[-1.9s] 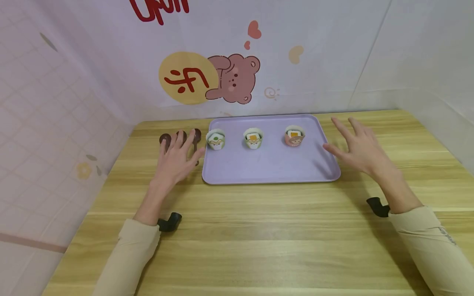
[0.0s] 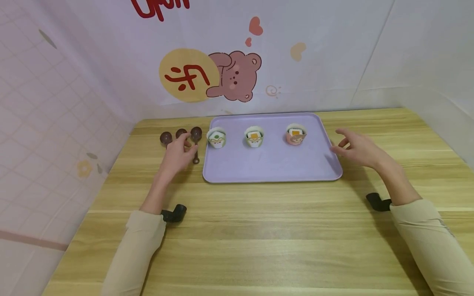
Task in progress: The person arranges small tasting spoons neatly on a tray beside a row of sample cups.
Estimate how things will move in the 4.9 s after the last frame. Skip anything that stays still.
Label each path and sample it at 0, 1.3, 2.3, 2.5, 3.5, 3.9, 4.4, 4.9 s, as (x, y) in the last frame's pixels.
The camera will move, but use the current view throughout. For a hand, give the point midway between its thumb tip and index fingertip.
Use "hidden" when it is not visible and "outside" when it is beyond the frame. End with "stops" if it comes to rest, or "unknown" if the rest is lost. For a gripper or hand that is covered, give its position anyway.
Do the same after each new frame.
brown plastic spoon: (196, 142) (196, 142) (200, 143) (199, 141) (203, 130) (207, 126) (216, 127) (220, 129)
left hand: (193, 140) (195, 146) (199, 151) (198, 149) (202, 139) (207, 137) (215, 138) (220, 139)
right hand: (335, 140) (334, 150) (334, 151) unknown

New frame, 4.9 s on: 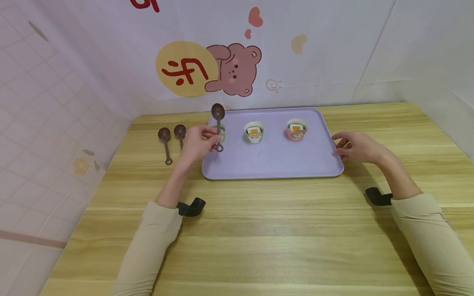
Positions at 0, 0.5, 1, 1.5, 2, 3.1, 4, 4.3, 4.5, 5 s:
brown plastic spoon: (218, 124) (224, 127) (227, 130) (231, 131) (235, 134) stops
left hand: (219, 135) (225, 137) (228, 140) (231, 141) (235, 142) stops

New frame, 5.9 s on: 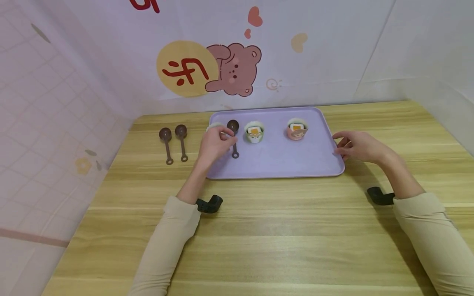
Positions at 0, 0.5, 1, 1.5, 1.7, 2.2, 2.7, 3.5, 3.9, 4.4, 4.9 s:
left hand: (235, 137) (232, 133) (224, 126) (214, 122) (210, 122) (202, 121) (199, 123) (189, 129) (185, 131) (180, 134) (179, 138)

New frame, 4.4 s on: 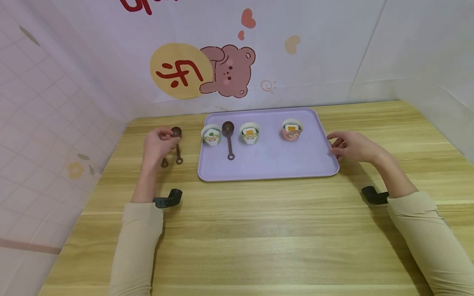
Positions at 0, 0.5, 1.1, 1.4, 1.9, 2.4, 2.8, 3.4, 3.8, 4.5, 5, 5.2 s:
brown plastic spoon: (178, 144) (178, 144) (178, 144) (178, 144) (180, 143) (181, 143) (179, 140) (180, 134) (182, 132) (189, 130) (196, 129) (198, 128)
left hand: (175, 136) (173, 140) (175, 145) (177, 147) (179, 148) (180, 147) (180, 145) (182, 140) (186, 136) (194, 134) (202, 133) (204, 132)

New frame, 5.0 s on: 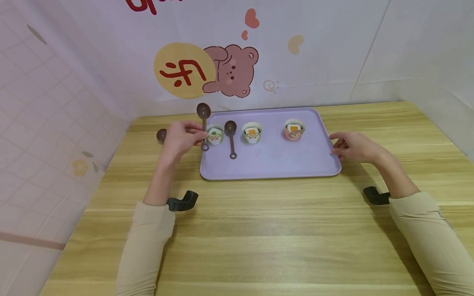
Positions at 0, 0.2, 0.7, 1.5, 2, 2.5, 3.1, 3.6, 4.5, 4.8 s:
brown plastic spoon: (204, 124) (206, 124) (214, 122) (221, 121) (229, 118) (236, 119) (248, 120) (254, 121) (263, 121) (266, 123)
left hand: (204, 132) (207, 131) (214, 131) (222, 130) (231, 127) (238, 128) (250, 128) (256, 129) (265, 129) (268, 130)

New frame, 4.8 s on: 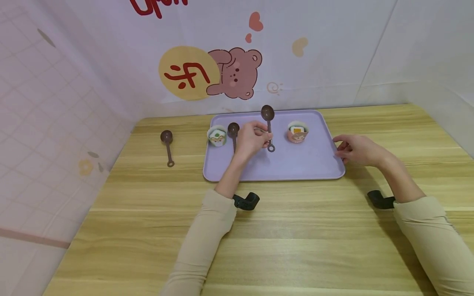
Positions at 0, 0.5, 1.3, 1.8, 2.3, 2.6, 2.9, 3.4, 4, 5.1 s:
brown plastic spoon: (269, 126) (273, 129) (278, 133) (277, 136) stops
left hand: (271, 133) (276, 135) (281, 139) (280, 142) (280, 142) (279, 142) (279, 143) (278, 143) (279, 142) (283, 138)

